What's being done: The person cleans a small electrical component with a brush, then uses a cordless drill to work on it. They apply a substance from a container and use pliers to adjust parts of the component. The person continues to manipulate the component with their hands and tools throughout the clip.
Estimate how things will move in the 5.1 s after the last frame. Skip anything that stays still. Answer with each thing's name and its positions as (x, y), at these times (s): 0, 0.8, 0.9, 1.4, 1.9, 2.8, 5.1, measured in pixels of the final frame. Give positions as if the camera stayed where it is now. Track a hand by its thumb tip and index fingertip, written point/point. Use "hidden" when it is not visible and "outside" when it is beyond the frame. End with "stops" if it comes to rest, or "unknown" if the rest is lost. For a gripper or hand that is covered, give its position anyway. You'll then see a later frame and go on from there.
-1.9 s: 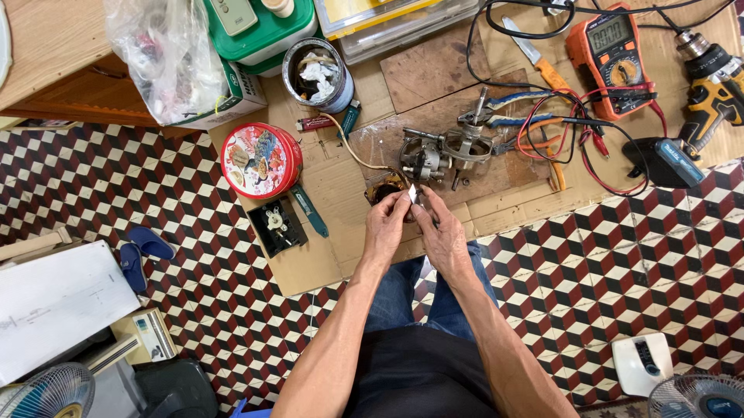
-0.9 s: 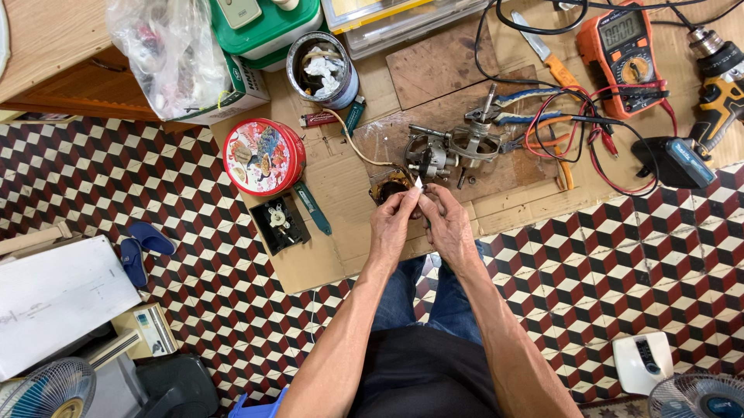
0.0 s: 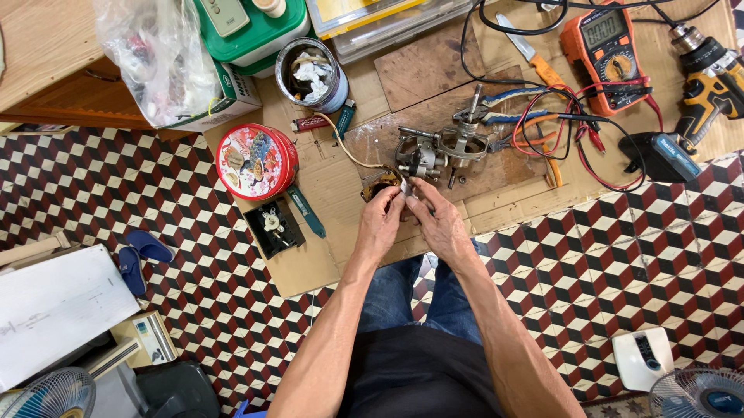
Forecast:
green utility knife: (407, 189) (405, 192) (406, 192) (403, 190) (403, 186) (416, 171) (445, 292)
left hand: (403, 195)/(405, 189) (401, 193)/(407, 188) (402, 193)/(408, 189) (402, 194)/(409, 192) (404, 195)/(409, 197) (413, 198)/(416, 185) (259, 226)/(271, 222)
right hand: (411, 201)/(411, 181) (411, 204)/(415, 181) (414, 207)/(416, 186) (410, 199)/(412, 187) (410, 193)/(407, 192) (418, 177)/(417, 186) (483, 197)/(479, 201)

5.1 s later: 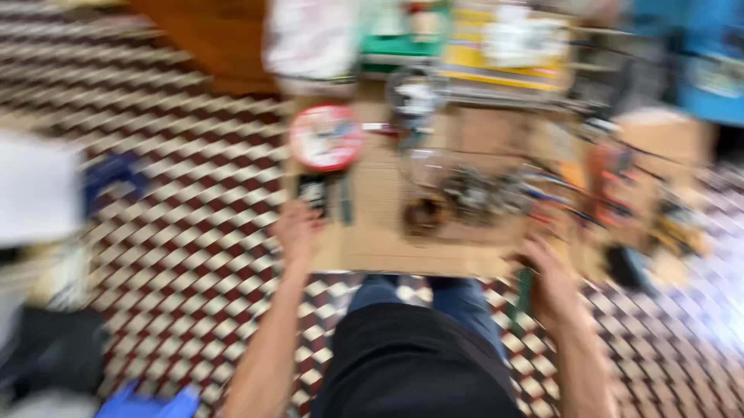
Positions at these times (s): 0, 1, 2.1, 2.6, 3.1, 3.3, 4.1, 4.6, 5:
green utility knife: (523, 290) (609, 217) (664, 198) stops
copper-wound motor stator with wire lead: (424, 215) (424, 215) (448, 215) (494, 212) (477, 213) (468, 215) (458, 230) (502, 236) (483, 218)
left hand: (301, 200)/(311, 202) (401, 231)/(395, 224) (483, 230)/(439, 206) (473, 241)/(494, 196) (442, 240)/(501, 192) (437, 243)/(493, 193) (428, 246)/(495, 211) (496, 263)/(504, 215) (455, 237)/(505, 201)
right hand: (532, 244)/(519, 249) (577, 202)/(576, 184) (553, 226)/(549, 192) (583, 195)/(553, 198) (560, 211)/(532, 203) (570, 185)/(540, 173) (595, 138)/(587, 141) (574, 181)/(554, 175) (570, 172)/(554, 171)

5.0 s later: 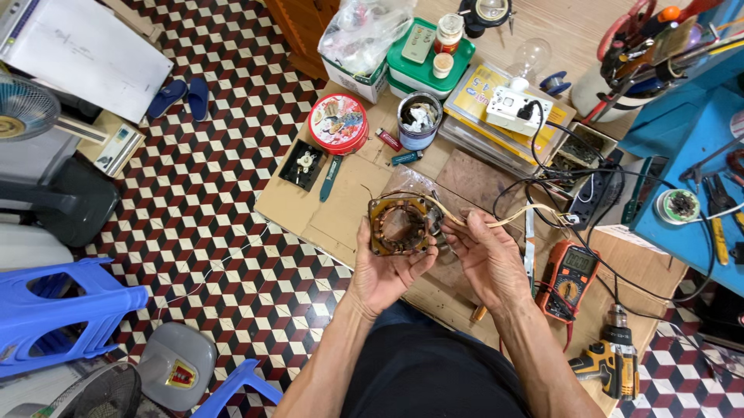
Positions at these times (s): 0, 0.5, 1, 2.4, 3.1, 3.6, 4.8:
copper-wound motor stator with wire lead: (399, 225) (398, 219) (472, 226) (284, 106) (306, 123) (337, 119) (340, 118)
small round beige knob: hidden hidden hidden hidden (374, 140) (378, 158) (378, 163)
left hand: (360, 219)/(422, 221) (388, 229)/(407, 221) (488, 249)/(463, 195) (306, 103)/(275, 107) (326, 135)/(297, 119) (354, 134)/(328, 110) (334, 148)/(299, 118)
right hand: (478, 218)/(469, 214) (474, 228)/(440, 240) (481, 268)/(499, 228) (366, 189)/(375, 180) (362, 139)/(374, 134) (369, 162)/(384, 146) (371, 167)/(383, 144)

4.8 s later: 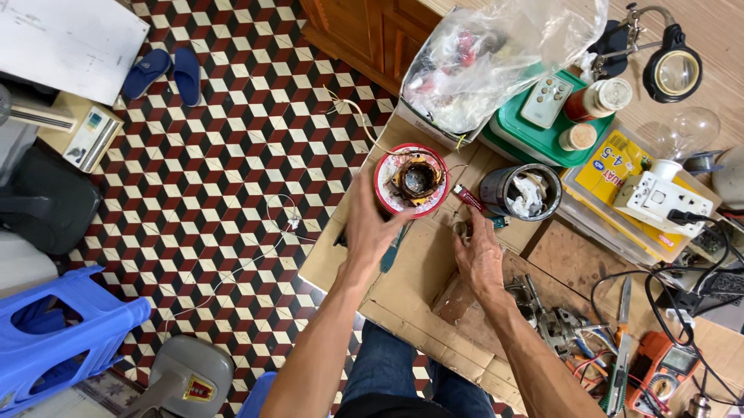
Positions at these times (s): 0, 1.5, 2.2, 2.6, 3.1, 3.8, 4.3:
small round beige knob: (463, 230) (453, 266) (460, 275) (456, 274) (460, 273) (459, 274) (439, 270)
left hand: (408, 214)/(359, 170) (443, 275)/(447, 250) (448, 283)/(447, 261) (445, 280)/(445, 262) (448, 277)/(452, 259) (452, 283)/(460, 253) (428, 279)/(437, 257)
right hand: (454, 234)/(470, 205) (467, 280)/(469, 260) (471, 285)/(473, 273) (476, 286)/(468, 274) (477, 280)/(467, 277) (473, 297)/(487, 276) (460, 294)/(476, 261)

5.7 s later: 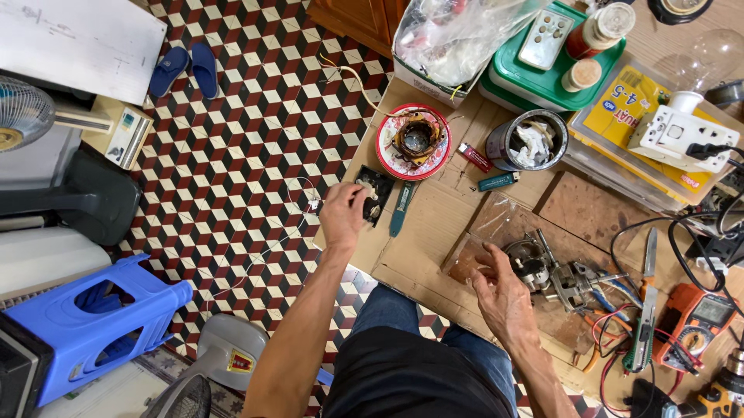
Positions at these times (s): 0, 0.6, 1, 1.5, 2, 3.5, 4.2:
white and brown rotary switch: (372, 206) (395, 198) (626, 297) outside outside outside outside
left hand: (365, 192)/(360, 189) (376, 191)/(380, 187) (506, 237)/(522, 232) (589, 290)/(607, 283) (632, 323)/(623, 300) (641, 318)/(629, 281) (629, 312)/(644, 301)
right hand: (475, 272)/(488, 245) (470, 268)/(472, 247) (546, 278)/(568, 242) (608, 325)/(644, 291) (643, 346)/(670, 311) (691, 331)/(678, 313) (645, 325)/(631, 321)

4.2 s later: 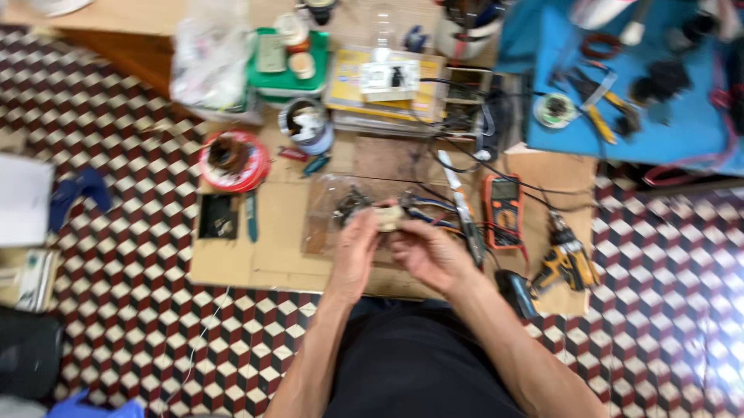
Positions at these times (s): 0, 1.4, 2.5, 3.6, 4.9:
white and brown rotary switch: (387, 217) (377, 196) (341, 196) (336, 198) (334, 202)
yellow and black cordless drill: (567, 260) (615, 269) (470, 216) (468, 217) (458, 204)
left hand: (372, 213)/(390, 202) (364, 183)/(379, 178) (325, 180)/(341, 176) (318, 181)/(337, 179) (318, 185)/(335, 184)
right hand: (405, 220)/(397, 222) (565, 277)/(559, 257) (440, 246)/(446, 222) (439, 250)/(441, 229) (427, 234)/(425, 231)

